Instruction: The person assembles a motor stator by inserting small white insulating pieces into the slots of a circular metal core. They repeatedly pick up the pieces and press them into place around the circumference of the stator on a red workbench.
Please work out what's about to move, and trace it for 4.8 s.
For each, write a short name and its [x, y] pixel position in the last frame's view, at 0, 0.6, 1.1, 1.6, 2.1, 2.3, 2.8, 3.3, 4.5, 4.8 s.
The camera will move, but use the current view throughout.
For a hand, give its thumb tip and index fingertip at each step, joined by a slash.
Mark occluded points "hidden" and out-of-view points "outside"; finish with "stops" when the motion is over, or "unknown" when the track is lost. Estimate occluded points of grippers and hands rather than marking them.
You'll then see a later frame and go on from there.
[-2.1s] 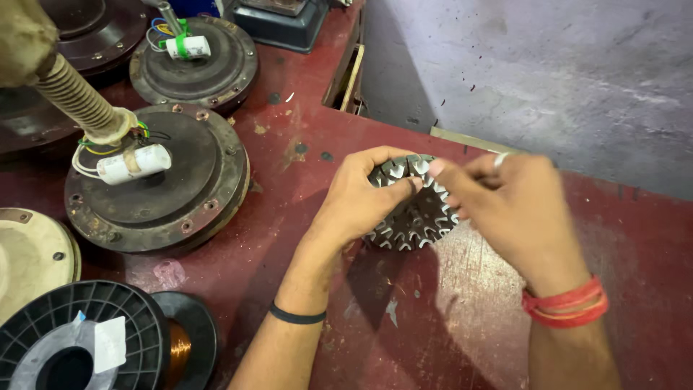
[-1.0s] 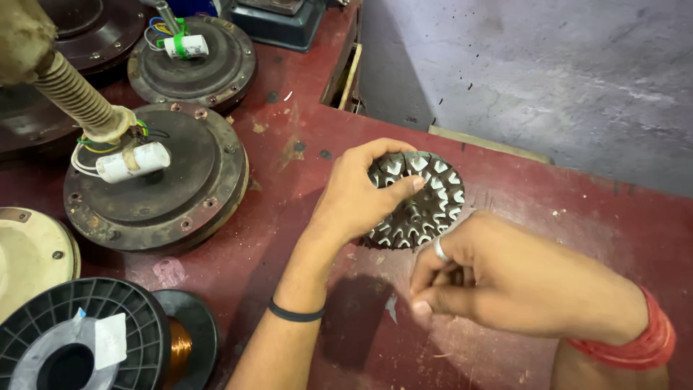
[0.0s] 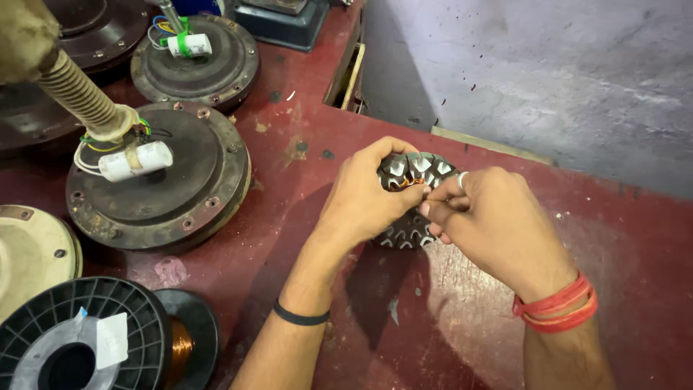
round metal stator core with white slot insulators: [412, 200] [416, 203] [416, 204] [424, 206] [423, 204] [426, 204] [423, 204] [427, 203] [422, 202] [421, 202]
left hand: [421, 188]/[411, 161] [424, 188]/[413, 162] [424, 181]/[427, 152] [433, 197]/[438, 163] [428, 185]/[420, 179] [419, 185]/[416, 177] [438, 177]/[423, 166] [431, 208]/[432, 200] [415, 165]/[419, 144] [423, 168]/[416, 147]
right hand: [425, 205]/[430, 214] [438, 195]/[443, 196] [444, 191]/[448, 192] [445, 186]/[448, 178] [458, 186]/[462, 179] [463, 174]/[467, 164] [448, 162]/[450, 153] [478, 165]/[482, 160] [461, 151]/[462, 150] [460, 155]/[459, 152]

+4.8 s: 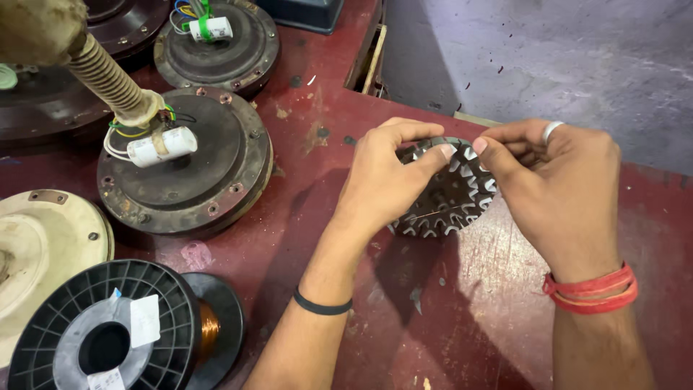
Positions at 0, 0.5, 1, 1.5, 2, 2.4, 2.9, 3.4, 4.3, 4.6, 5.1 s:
round metal stator core with white slot insulators: [443, 187] [434, 188] [431, 188] [428, 187] [434, 187] [440, 185] [442, 184] [441, 181] [444, 179] [473, 184] [451, 195]
left hand: [446, 151]/[438, 130] [413, 137]/[429, 139] [413, 133]/[432, 140] [411, 120]/[431, 138] [437, 156]/[435, 136] [439, 169]/[436, 150] [440, 172]/[440, 162] [435, 167]/[430, 128] [437, 163]/[435, 150] [468, 164]/[461, 153] [442, 180]/[436, 166]
right hand: [487, 137]/[486, 135] [447, 177]/[447, 146] [436, 168]/[444, 148] [445, 168]/[452, 154] [459, 187]/[460, 173] [488, 197]/[464, 189] [507, 235]/[477, 233] [479, 267]/[463, 263] [498, 151]/[502, 157] [520, 167]/[512, 170] [500, 174]/[497, 192]

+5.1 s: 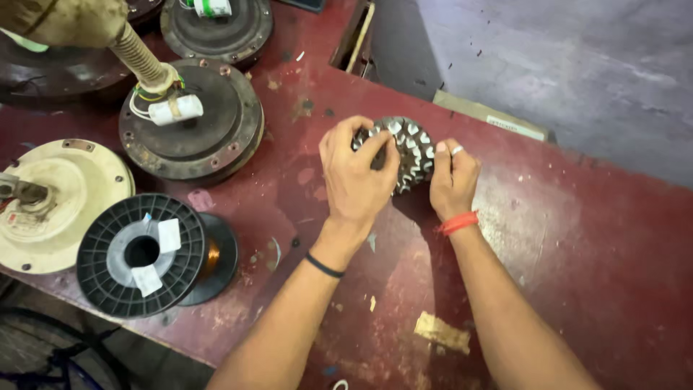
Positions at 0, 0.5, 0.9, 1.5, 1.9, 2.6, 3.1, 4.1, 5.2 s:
left hand: [391, 144]/[387, 133] [374, 139]/[359, 107] [382, 158]/[371, 120] [383, 161]/[385, 134] [385, 168]/[393, 140] [385, 175]/[394, 149] [390, 164]/[377, 122] [384, 147]/[366, 122] [378, 142]/[363, 119]
right hand: [442, 144]/[441, 158] [449, 141]/[442, 149] [404, 156]/[413, 157] [396, 148]/[407, 141] [400, 151]/[407, 144] [404, 134]/[417, 143] [406, 141]/[411, 142] [400, 144]/[399, 147] [395, 139]/[412, 133]

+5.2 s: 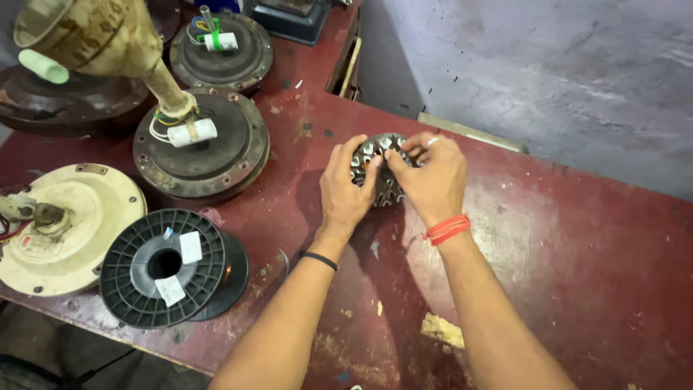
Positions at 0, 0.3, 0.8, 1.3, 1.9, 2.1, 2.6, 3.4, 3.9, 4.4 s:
left hand: [377, 156]/[363, 136] [379, 156]/[364, 137] [379, 156]/[365, 136] [377, 157]/[364, 137] [383, 158]/[366, 137] [382, 158]/[369, 140] [384, 165]/[369, 147] [369, 164]/[377, 130] [370, 163]/[385, 136] [386, 165]/[378, 146]
right hand: [393, 154]/[407, 148] [396, 149]/[407, 136] [396, 147]/[407, 137] [391, 150]/[404, 138] [396, 151]/[408, 141] [393, 153]/[408, 138] [391, 169]/[404, 173] [405, 170]/[405, 165] [408, 198]/[408, 195] [412, 258]/[405, 255]

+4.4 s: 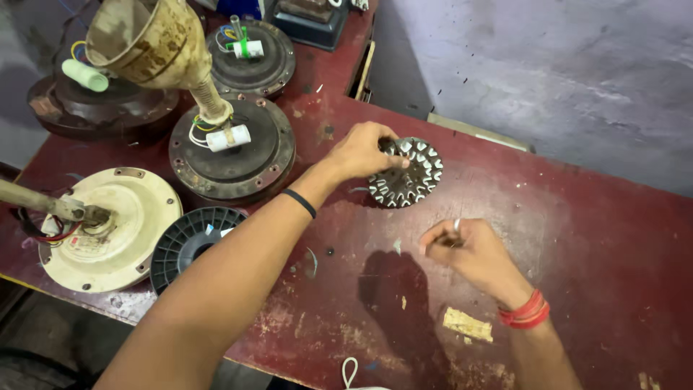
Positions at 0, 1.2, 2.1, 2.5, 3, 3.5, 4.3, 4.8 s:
left hand: [405, 164]/[396, 146] [387, 164]/[405, 168] [399, 136]/[409, 132] [400, 130]/[412, 126] [397, 129]/[411, 130] [391, 129]/[401, 130] [399, 136]/[403, 132] [402, 137]/[400, 133]
right hand: [432, 250]/[424, 248] [447, 143]/[440, 147] [429, 143]/[427, 146] [416, 156]/[422, 150] [412, 151]/[415, 152] [405, 161]/[414, 155] [412, 158]/[415, 154] [407, 160]/[410, 158]

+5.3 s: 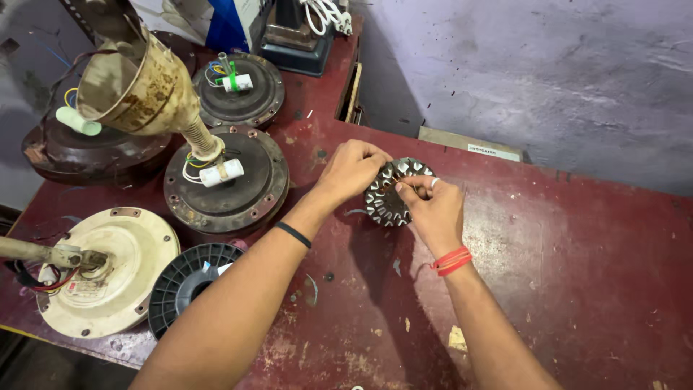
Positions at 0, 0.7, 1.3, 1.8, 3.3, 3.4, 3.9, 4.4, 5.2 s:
left hand: [380, 155]/[387, 159] [384, 158]/[392, 161] [391, 174]/[392, 173] [396, 179]/[392, 176] [397, 181]/[394, 168] [398, 180]/[393, 169] [393, 179]/[395, 159] [397, 179]/[391, 165] [403, 179]/[392, 170]
right hand: [402, 186]/[405, 183] [427, 155]/[422, 162] [418, 177]/[416, 179] [426, 203]/[421, 207] [369, 283]/[371, 265] [371, 273]/[372, 260] [419, 186]/[424, 184] [407, 177]/[411, 160] [410, 191]/[414, 188]

